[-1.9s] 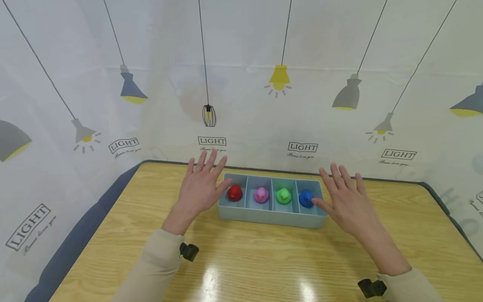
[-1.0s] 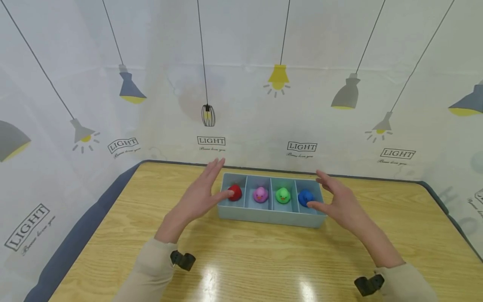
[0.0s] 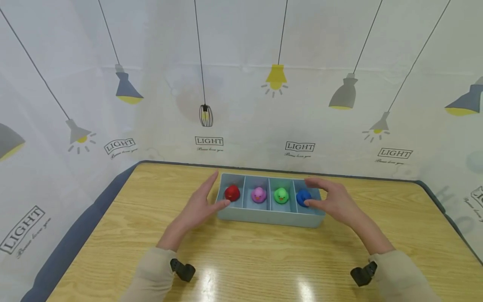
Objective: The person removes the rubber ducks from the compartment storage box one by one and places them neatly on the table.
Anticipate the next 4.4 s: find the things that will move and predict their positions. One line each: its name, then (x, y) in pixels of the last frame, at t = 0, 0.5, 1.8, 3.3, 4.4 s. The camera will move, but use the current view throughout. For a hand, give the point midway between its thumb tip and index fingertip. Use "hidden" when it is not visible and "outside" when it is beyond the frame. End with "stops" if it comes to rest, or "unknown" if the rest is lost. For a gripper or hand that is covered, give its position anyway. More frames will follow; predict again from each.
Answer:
blue rubber duck: (303, 198) (303, 198) (303, 198) (303, 199) (310, 186)

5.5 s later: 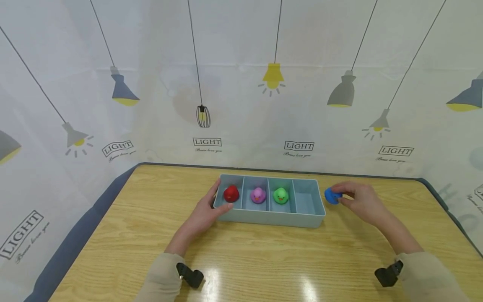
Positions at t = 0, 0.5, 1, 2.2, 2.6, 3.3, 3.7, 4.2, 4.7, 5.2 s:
blue rubber duck: (332, 195) (331, 206) stops
right hand: (331, 194) (330, 202) (329, 203) (299, 185) (282, 186) (277, 191) stops

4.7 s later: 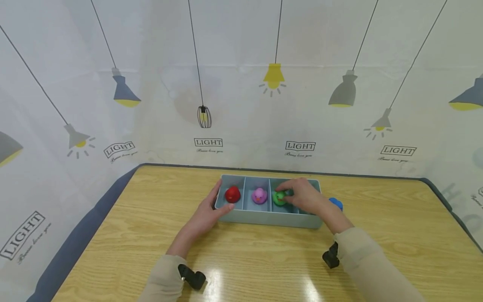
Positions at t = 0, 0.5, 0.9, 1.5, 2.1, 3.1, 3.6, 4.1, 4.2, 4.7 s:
green rubber duck: (279, 198) (280, 195) (286, 189) (319, 187) (351, 196) (353, 208) stops
right hand: (278, 194) (279, 191) (285, 186) (317, 185) (347, 194) (349, 205) (350, 202) (343, 193) (338, 191) (310, 190)

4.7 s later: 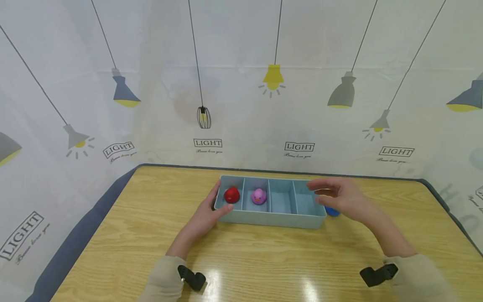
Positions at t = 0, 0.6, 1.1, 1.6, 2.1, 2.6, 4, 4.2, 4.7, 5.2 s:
right hand: (309, 190) (275, 194) (256, 191) stops

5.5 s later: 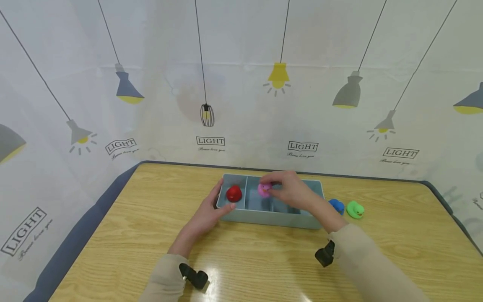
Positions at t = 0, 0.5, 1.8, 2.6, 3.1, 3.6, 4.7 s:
pink rubber duck: (265, 190) (279, 190) (341, 190) (367, 192) (375, 201) (376, 208) (375, 210)
right hand: (263, 186) (277, 186) (337, 190) (360, 190) (368, 199) (368, 206) (362, 203)

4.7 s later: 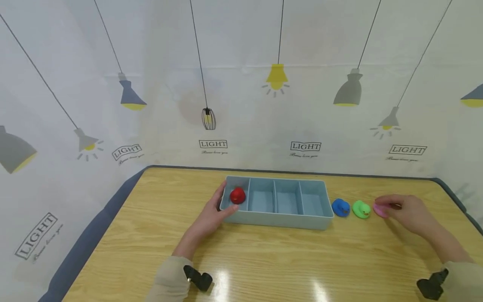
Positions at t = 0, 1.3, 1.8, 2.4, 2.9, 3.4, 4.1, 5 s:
right hand: (369, 203) (331, 184) (299, 187) (281, 187) (272, 192) (263, 191) (258, 191) (254, 189)

